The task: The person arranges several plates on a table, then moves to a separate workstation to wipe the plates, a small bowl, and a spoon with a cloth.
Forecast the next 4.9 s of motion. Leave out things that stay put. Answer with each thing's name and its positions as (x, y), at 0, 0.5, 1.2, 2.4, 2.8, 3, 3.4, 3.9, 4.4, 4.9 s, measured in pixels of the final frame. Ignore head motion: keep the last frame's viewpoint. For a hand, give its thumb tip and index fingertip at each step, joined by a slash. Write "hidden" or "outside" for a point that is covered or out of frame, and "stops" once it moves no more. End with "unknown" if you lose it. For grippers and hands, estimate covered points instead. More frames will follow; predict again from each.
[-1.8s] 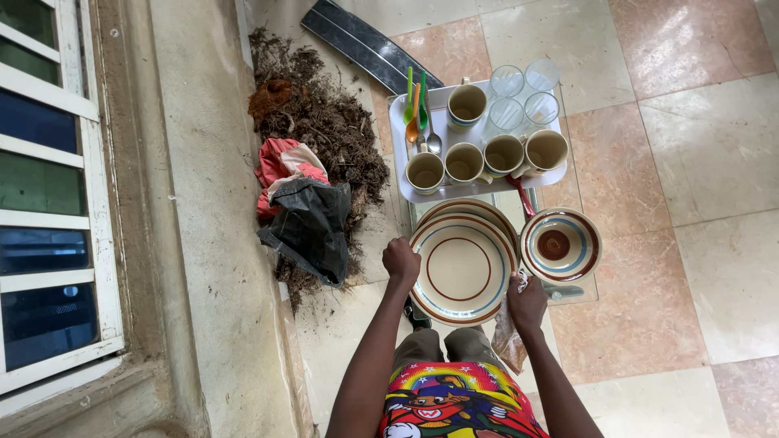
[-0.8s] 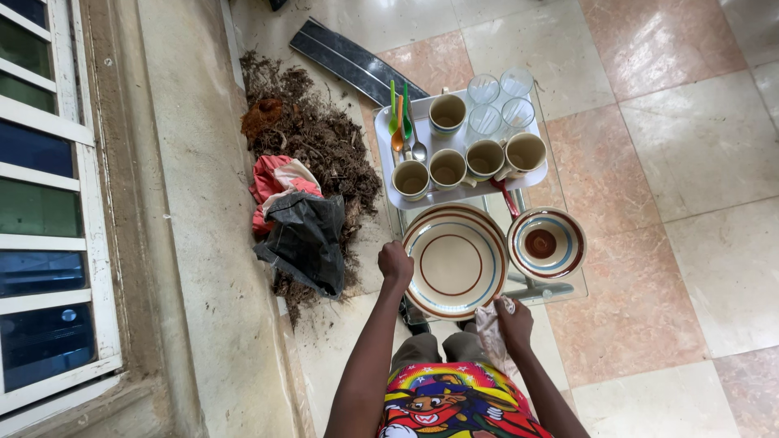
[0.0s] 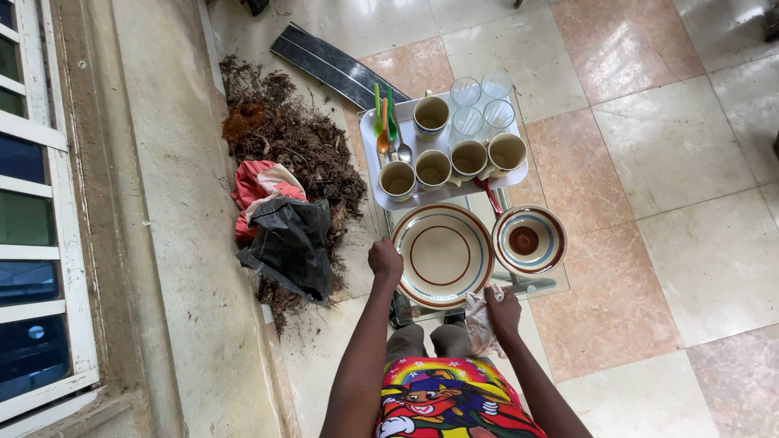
small striped bowl: (528, 240) (528, 240) (528, 240) (525, 244) (490, 253) (456, 248) (435, 241) (438, 238) (444, 250) (444, 250)
stained white cloth: (481, 322) (468, 289) (475, 314) (566, 259) (534, 266) (497, 258) (472, 248) (486, 247) (530, 263) (559, 233)
left hand: (394, 256)/(390, 253) (430, 296)/(416, 289) (465, 285)/(458, 284) (501, 255)/(485, 243) (468, 263)/(452, 255) (436, 262)/(420, 254) (413, 259)/(400, 249) (423, 246)/(402, 242) (468, 252)/(459, 256) (558, 229)/(545, 221)
right hand: (487, 284)/(493, 291) (481, 281)/(483, 276) (489, 295)/(476, 294) (561, 245)/(565, 237) (528, 249)/(530, 242) (488, 243)/(494, 236) (463, 236)/(469, 227) (477, 233)/(486, 218) (529, 239)/(532, 242) (569, 221)/(553, 219)

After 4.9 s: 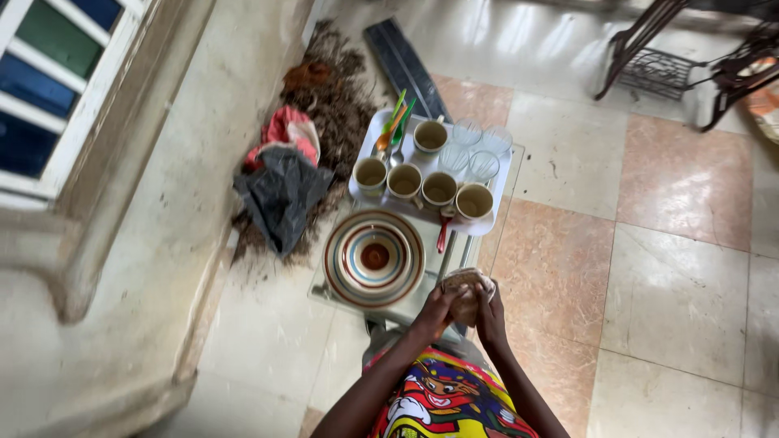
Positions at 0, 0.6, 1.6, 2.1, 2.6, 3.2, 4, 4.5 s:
stained white cloth: (467, 293) (456, 301) (472, 291) (509, 291) (504, 292) (479, 281) (421, 275) (433, 264)
red plastic spoon: hidden hidden (446, 236) (451, 224) (448, 227) (416, 249) (408, 257) (431, 294)
left hand: (463, 286)/(465, 277) (428, 285)/(443, 282) (443, 249)/(436, 245) (449, 234)/(441, 233) (444, 238)/(441, 241) (421, 267)/(420, 271) (416, 288)/(418, 285) (434, 305)/(435, 307)
right hand: (480, 287)/(474, 279) (476, 299)/(472, 290) (472, 292)/(465, 269) (508, 286)/(500, 275) (502, 288)/(493, 276) (477, 269)/(467, 267) (417, 276)/(411, 275) (427, 258)/(417, 256)

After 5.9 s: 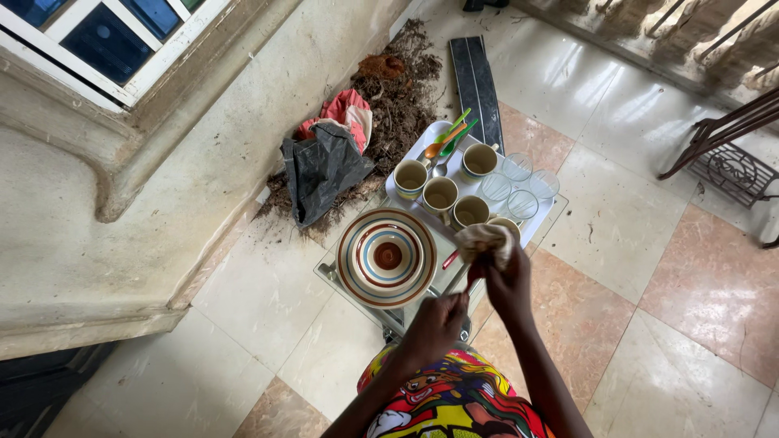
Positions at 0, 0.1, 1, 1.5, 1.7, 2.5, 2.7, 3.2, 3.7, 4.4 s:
stained white cloth: (484, 243) (526, 229) (569, 213) (491, 269) (496, 268) (524, 272) (552, 268) (528, 282) (556, 275) (515, 293)
red plastic spoon: (472, 279) (476, 285) (470, 271) hidden hidden hidden (517, 300) (512, 301) (508, 301) (535, 265)
left hand: (469, 301)/(458, 320) (470, 307)/(460, 326) (457, 297)/(449, 320) (482, 298)/(472, 306) (483, 297)/(477, 308) (508, 307)/(491, 331) (512, 322)/(482, 350) (514, 313)/(498, 329) (493, 325)/(470, 356) (480, 264)/(471, 268)
right hand: (482, 250)/(489, 231) (526, 224)/(524, 209) (588, 219)/(581, 196) (494, 269)/(490, 259) (497, 264)/(499, 260) (527, 271)/(527, 258) (553, 273)/(564, 256) (537, 280)/(524, 265) (548, 276)/(554, 257) (534, 281)/(514, 279)

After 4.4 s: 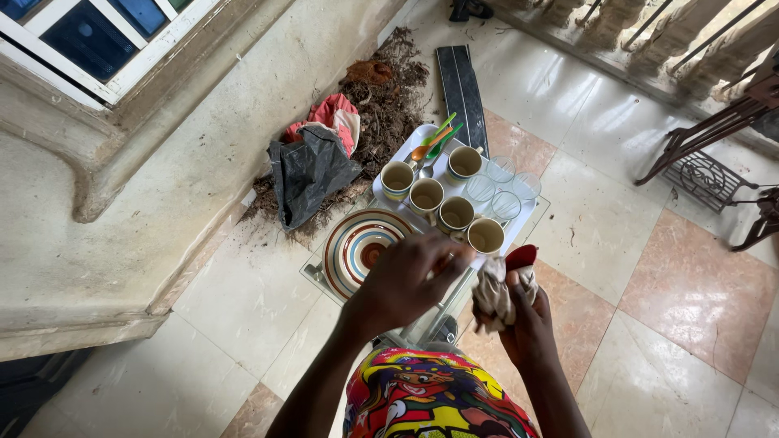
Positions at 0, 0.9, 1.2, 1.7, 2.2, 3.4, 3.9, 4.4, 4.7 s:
stained white cloth: (499, 292) (469, 320) (482, 255) (449, 256) (464, 279) (488, 320) (471, 288) (468, 282) (487, 276)
red plastic spoon: (517, 264) (453, 248) (448, 242) (440, 279) (380, 255) stops
red plastic spoon: hidden hidden hidden hidden (438, 248) (450, 242) (464, 246) (483, 257) (476, 281)
left hand: (464, 262)/(455, 267) (455, 266)/(462, 264) (437, 259)/(439, 273) (434, 290)/(434, 305) (383, 259)/(383, 263) (436, 265)/(431, 261) (449, 280)/(450, 286) (451, 301)/(446, 301) (452, 319)/(445, 324)
right hand: (517, 281)/(498, 279) (474, 307)/(465, 309) (510, 256)/(484, 242) (447, 266)/(450, 246) (464, 279)/(465, 274) (493, 308)/(486, 314) (497, 281)/(473, 275) (468, 280)/(462, 279) (488, 271)/(475, 270)

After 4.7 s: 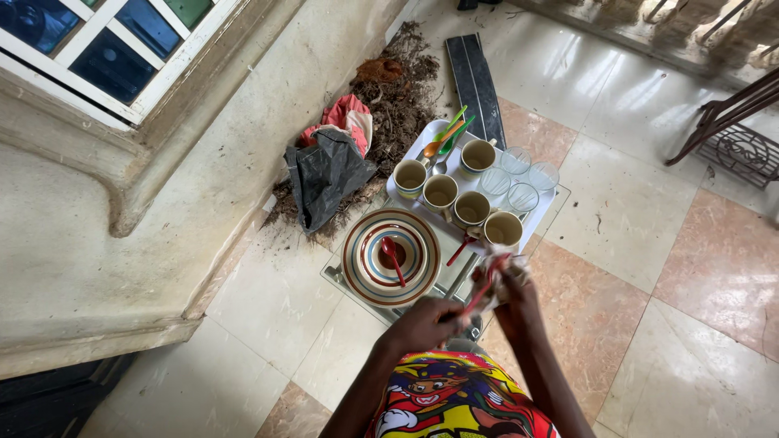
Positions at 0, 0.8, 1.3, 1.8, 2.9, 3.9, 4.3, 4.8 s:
stained white cloth: (500, 274) (504, 274) (537, 264) (508, 282) (477, 286) (508, 269) (514, 293) (495, 295)
red plastic spoon: (486, 283) (482, 293) (497, 289) (478, 315) (467, 314) (522, 255) (513, 266) (489, 243)
left hand: (467, 320)/(460, 325) (476, 306)/(470, 316) (477, 309)/(463, 330) (483, 305)/(476, 321) (467, 317)/(455, 338) (507, 286)/(509, 294) (501, 267)/(509, 263) (500, 258)/(512, 250)
right hand: (501, 268)/(488, 269) (512, 265)/(493, 257) (520, 272)/(530, 258) (511, 275)/(502, 261) (480, 293)/(484, 276) (525, 273)/(512, 258) (517, 284)/(499, 281) (493, 297)/(495, 284)

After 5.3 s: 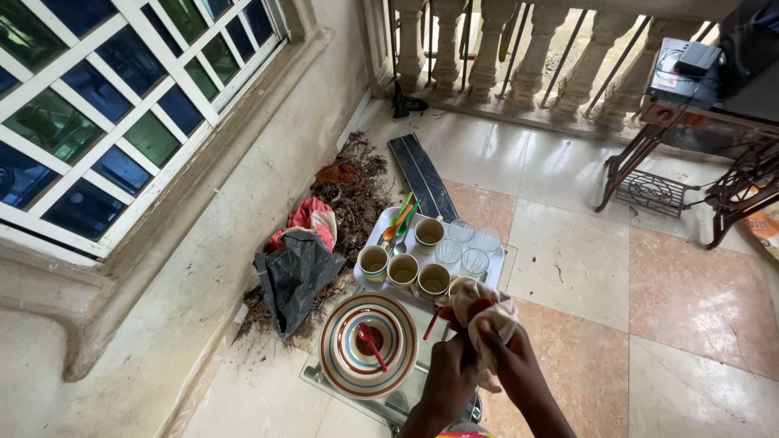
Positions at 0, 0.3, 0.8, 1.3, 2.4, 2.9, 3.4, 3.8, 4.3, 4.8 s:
stained white cloth: (486, 321) (468, 330) (440, 338) (472, 336) (513, 368) (517, 365) (464, 335) (469, 338) (486, 326) (491, 335)
red plastic spoon: (477, 314) (457, 332) (431, 357) (358, 345) (364, 339) stops
red plastic spoon: hidden hidden hidden (420, 317) (433, 306) (438, 309) (462, 307) (468, 375) (464, 349) (480, 324)
left hand: (476, 344)/(479, 346) (458, 357)/(459, 366) (419, 366)/(421, 375) (359, 357)/(358, 362) (425, 327)/(422, 324) (429, 337)/(428, 340) (461, 359)/(458, 358) (473, 407)/(466, 418) (465, 376)/(459, 396) (475, 362)/(480, 386)
right hand: (498, 323)/(480, 302) (466, 336)/(459, 325) (450, 349)/(442, 329) (469, 326)/(465, 322) (508, 354)/(504, 355) (514, 354)/(506, 350) (465, 334)/(449, 338) (466, 330)/(456, 330) (472, 335)/(473, 327) (502, 332)/(472, 318)

